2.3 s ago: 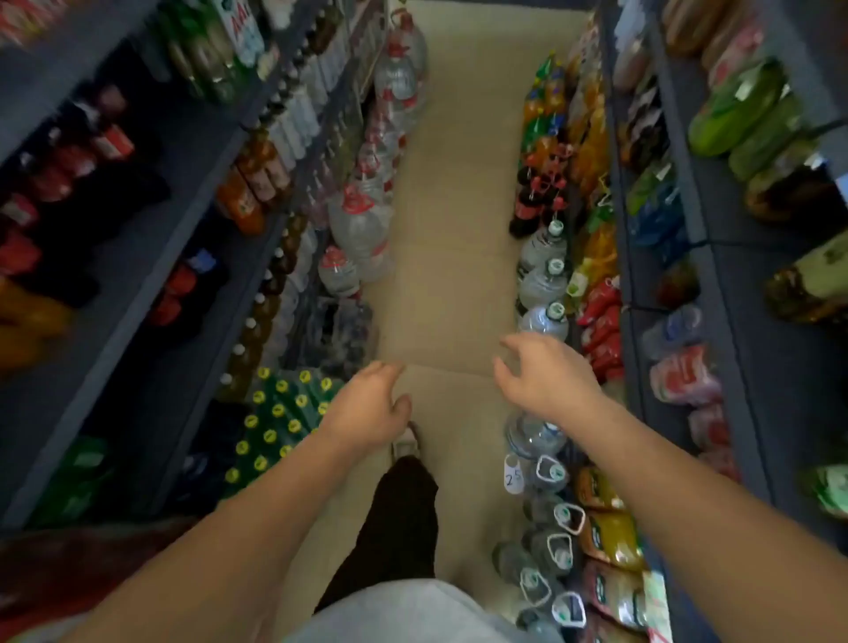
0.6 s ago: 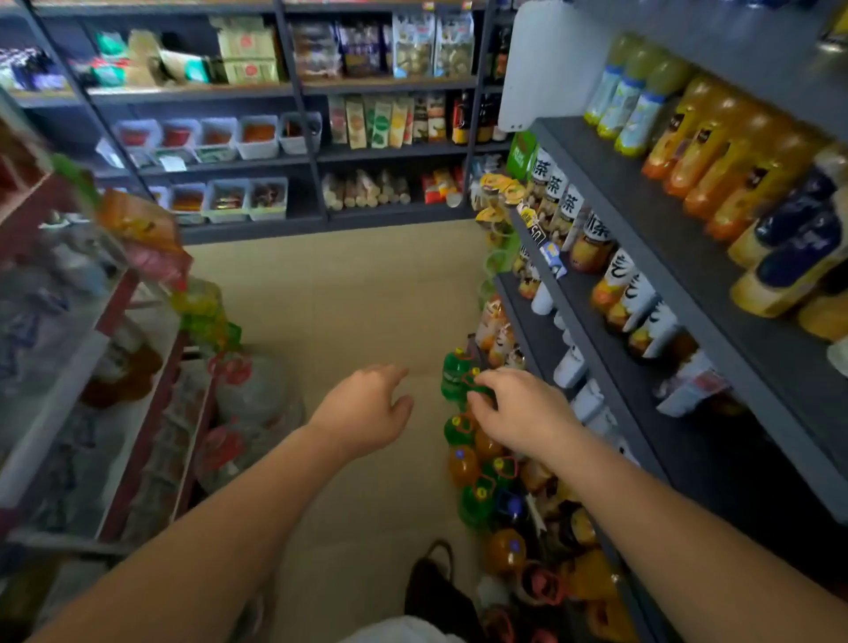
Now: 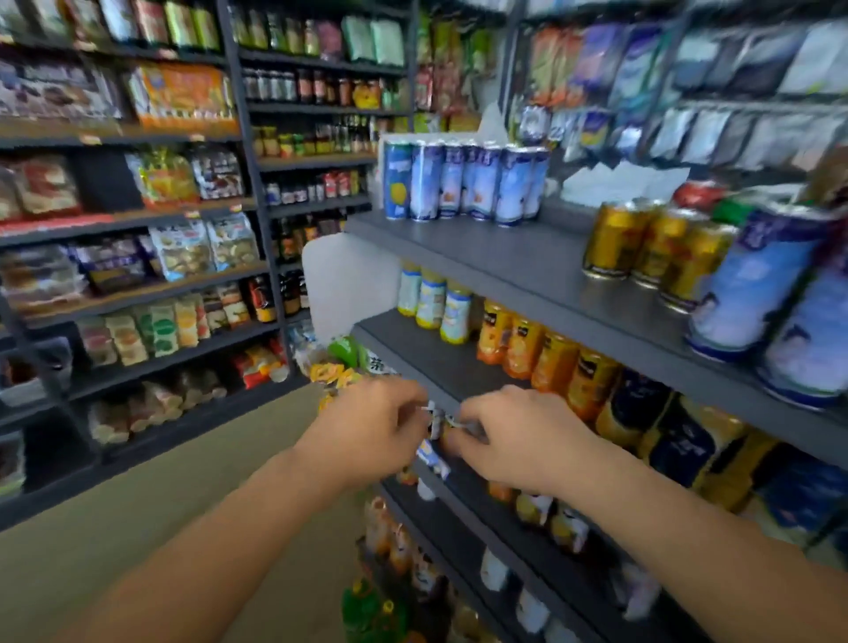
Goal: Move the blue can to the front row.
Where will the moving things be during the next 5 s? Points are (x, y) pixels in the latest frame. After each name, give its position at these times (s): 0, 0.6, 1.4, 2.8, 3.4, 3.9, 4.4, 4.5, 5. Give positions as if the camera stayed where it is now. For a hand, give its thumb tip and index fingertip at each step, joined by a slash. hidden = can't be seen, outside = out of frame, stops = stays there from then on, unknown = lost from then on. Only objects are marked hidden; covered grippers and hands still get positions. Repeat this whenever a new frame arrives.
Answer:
blue almond drink can: (749, 285) (749, 285) (757, 277) (518, 192) (449, 186) (460, 186) (465, 183) stops
blue almond drink can: (815, 331) (815, 331) outside (574, 209) (492, 197) (490, 190) (490, 184) stops
left hand: (421, 415)/(415, 426) (685, 176)/(702, 177) outside/(824, 185) (553, 157)/(543, 145) (464, 164)/(470, 148) (471, 168)/(476, 153) (474, 154)/(486, 150) stops
right hand: (445, 430)/(471, 438) (713, 112)/(716, 133) outside (555, 159)/(588, 127) (485, 164)/(502, 146) (490, 162)/(496, 149) (495, 165)/(498, 156) (494, 164)/(499, 155) (489, 162)/(499, 151)

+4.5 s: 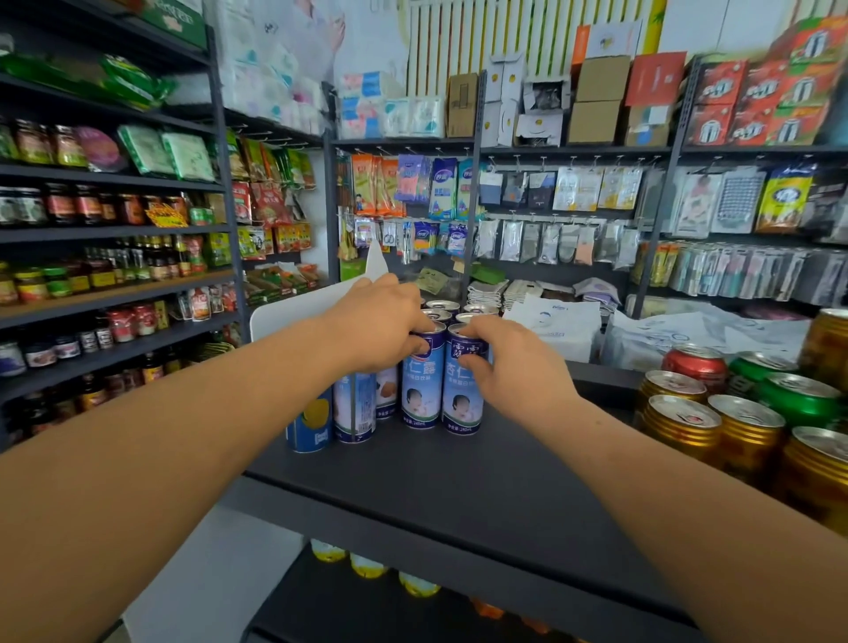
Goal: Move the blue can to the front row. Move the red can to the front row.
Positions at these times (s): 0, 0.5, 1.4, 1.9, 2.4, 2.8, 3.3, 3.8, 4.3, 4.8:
blue almond drink can: (423, 381) (424, 380) (439, 409) hidden hidden hidden hidden hidden hidden hidden
blue almond drink can: (464, 383) (466, 383) (481, 404) hidden hidden hidden hidden hidden hidden hidden
red cola can: outside outside outside outside outside outside outside outside (633, 456) (658, 495)
red cola can: outside outside outside outside outside outside outside outside (751, 490) (797, 527)
left hand: (430, 341)/(434, 329) (433, 342)/(433, 329) (516, 328)/(526, 315) outside outside outside outside outside (758, 441)/(689, 377) (837, 444)/(776, 356)
right hand: (464, 355)/(466, 342) (456, 354)/(463, 334) (540, 354)/(562, 357) outside outside outside outside outside (794, 475)/(779, 381) outside

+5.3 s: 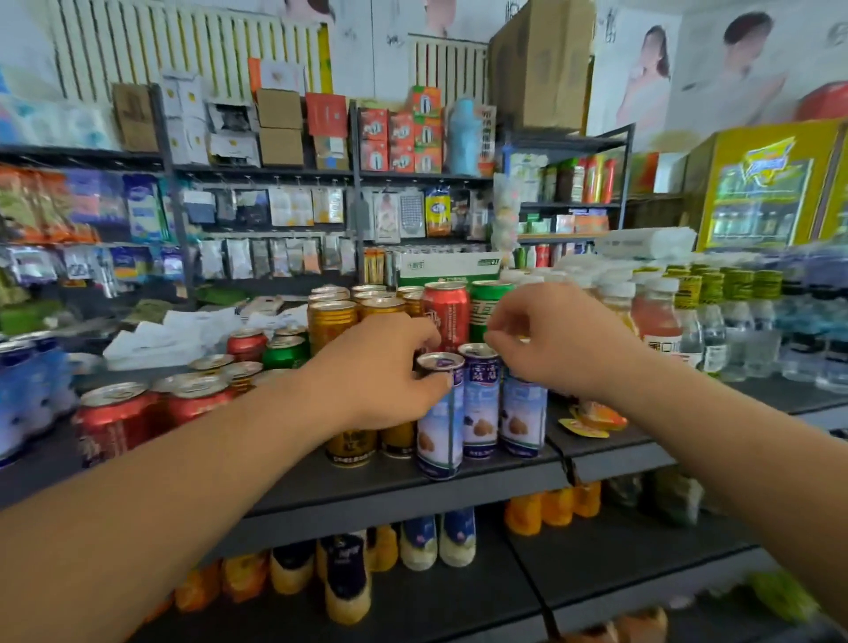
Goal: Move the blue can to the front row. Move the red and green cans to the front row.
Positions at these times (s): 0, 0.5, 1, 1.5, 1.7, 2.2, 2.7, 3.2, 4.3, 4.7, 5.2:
blue almond drink can: (440, 415) (454, 421) (344, 376) outside outside outside outside outside outside outside outside
blue almond drink can: (480, 402) (491, 405) (433, 346) outside outside outside outside outside outside stops
left hand: (455, 373)/(444, 344) (475, 390)/(452, 368) (349, 300)/(354, 283) outside outside outside outside outside outside outside outside
right hand: (487, 334)/(491, 335) (467, 375)/(493, 357) (405, 299)/(415, 265) outside outside outside outside outside outside outside outside

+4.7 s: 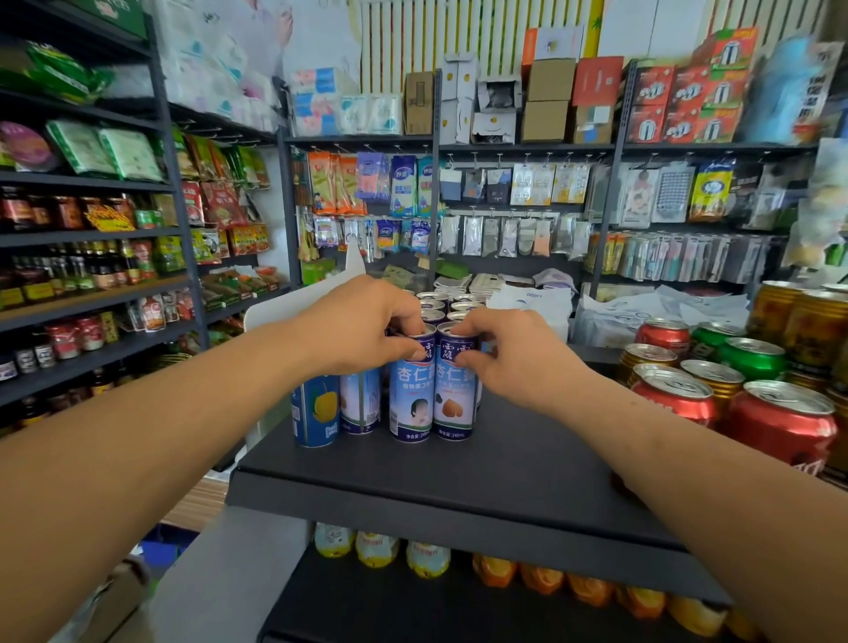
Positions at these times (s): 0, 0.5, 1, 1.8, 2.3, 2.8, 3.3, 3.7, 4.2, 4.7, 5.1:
red cola can: hidden outside outside outside outside outside (779, 296) (721, 393) (718, 463) (653, 466) (566, 438)
green Sprite can: hidden outside outside outside outside outside outside outside outside (802, 475) (703, 465)
left hand: (423, 351)/(414, 342) (596, 285)/(595, 284) outside outside outside outside outside (847, 335)/(804, 325) (840, 443)/(814, 400) (758, 446)/(735, 402) (660, 414)/(623, 377)
right hand: (460, 355)/(454, 338) (587, 290)/(596, 293) outside outside outside outside outside outside outside (842, 460)/(762, 378) (728, 448)/(681, 367)

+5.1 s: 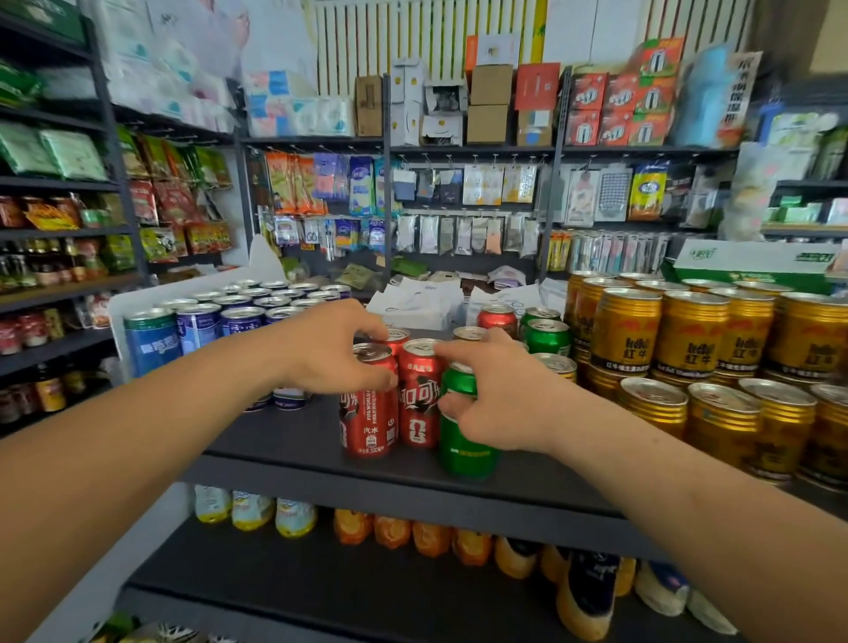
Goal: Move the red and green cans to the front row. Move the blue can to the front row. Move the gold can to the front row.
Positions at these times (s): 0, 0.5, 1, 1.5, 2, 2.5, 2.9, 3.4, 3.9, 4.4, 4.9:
blue almond drink can: outside outside outside outside (581, 371) (213, 334) (205, 380) (189, 375) (177, 370) hidden hidden
red cola can: (368, 403) (355, 384) (357, 387) (359, 390) stops
green Sprite can: (468, 422) (439, 398) (440, 410) stops
left hand: (399, 375)/(395, 348) (389, 329)/(399, 297) (766, 313)/(795, 286) outside (604, 345)/(607, 275) (246, 313)/(233, 260) (225, 370)/(214, 332) (192, 365)/(197, 321) (202, 342)/(200, 288) (463, 319)/(473, 290) (496, 356)/(461, 343)
right hand: (439, 400)/(429, 338) (425, 363)/(438, 309) outside outside (594, 293)/(588, 289) (295, 275)/(302, 289) (226, 326)/(241, 327) (218, 320)/(229, 312) (226, 309)/(241, 294) (497, 319)/(512, 312) (516, 379)/(533, 357)

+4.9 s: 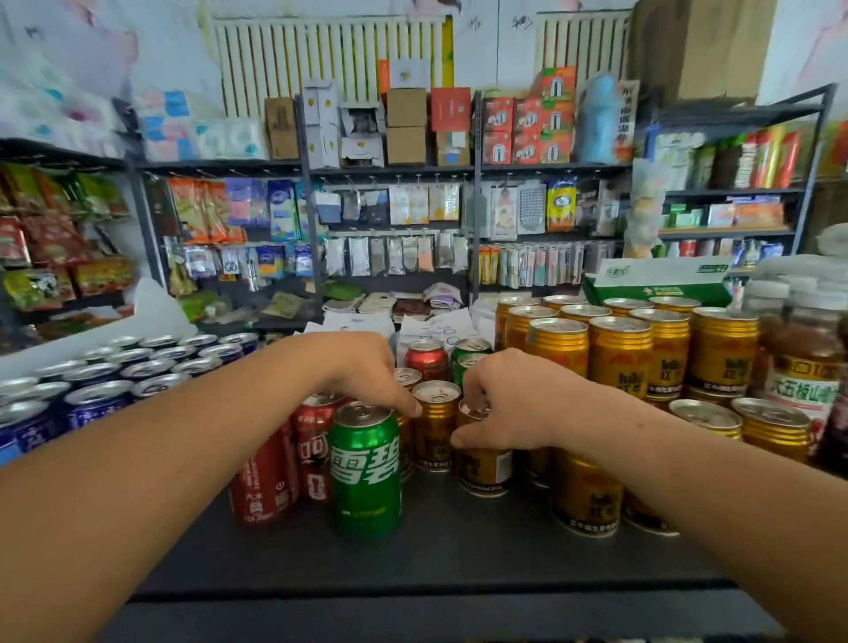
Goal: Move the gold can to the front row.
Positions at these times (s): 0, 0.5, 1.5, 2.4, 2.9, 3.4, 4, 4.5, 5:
gold Red Bull can: (401, 418) (392, 405) (791, 375) (796, 384) (793, 385) (793, 385) (779, 405) hidden hidden
gold Red Bull can: (485, 448) (483, 443) (817, 379) (815, 378) (816, 379) (827, 379) outside hidden hidden
left hand: (425, 409)/(386, 394) (414, 390)/(381, 367) (806, 344)/(712, 310) (768, 362)/(732, 335) (759, 361)/(737, 337) (757, 360)/(735, 332) (599, 316)/(597, 287) (327, 370)/(336, 353) (375, 356)/(386, 354)
right hand: (448, 437)/(465, 405) (458, 443)/(450, 373) (792, 369)/(784, 318) (780, 361)/(768, 329) (783, 360)/(772, 322) (792, 337)/(770, 318) (672, 300)/(651, 294) (355, 383)/(367, 380) (430, 333)/(427, 334)

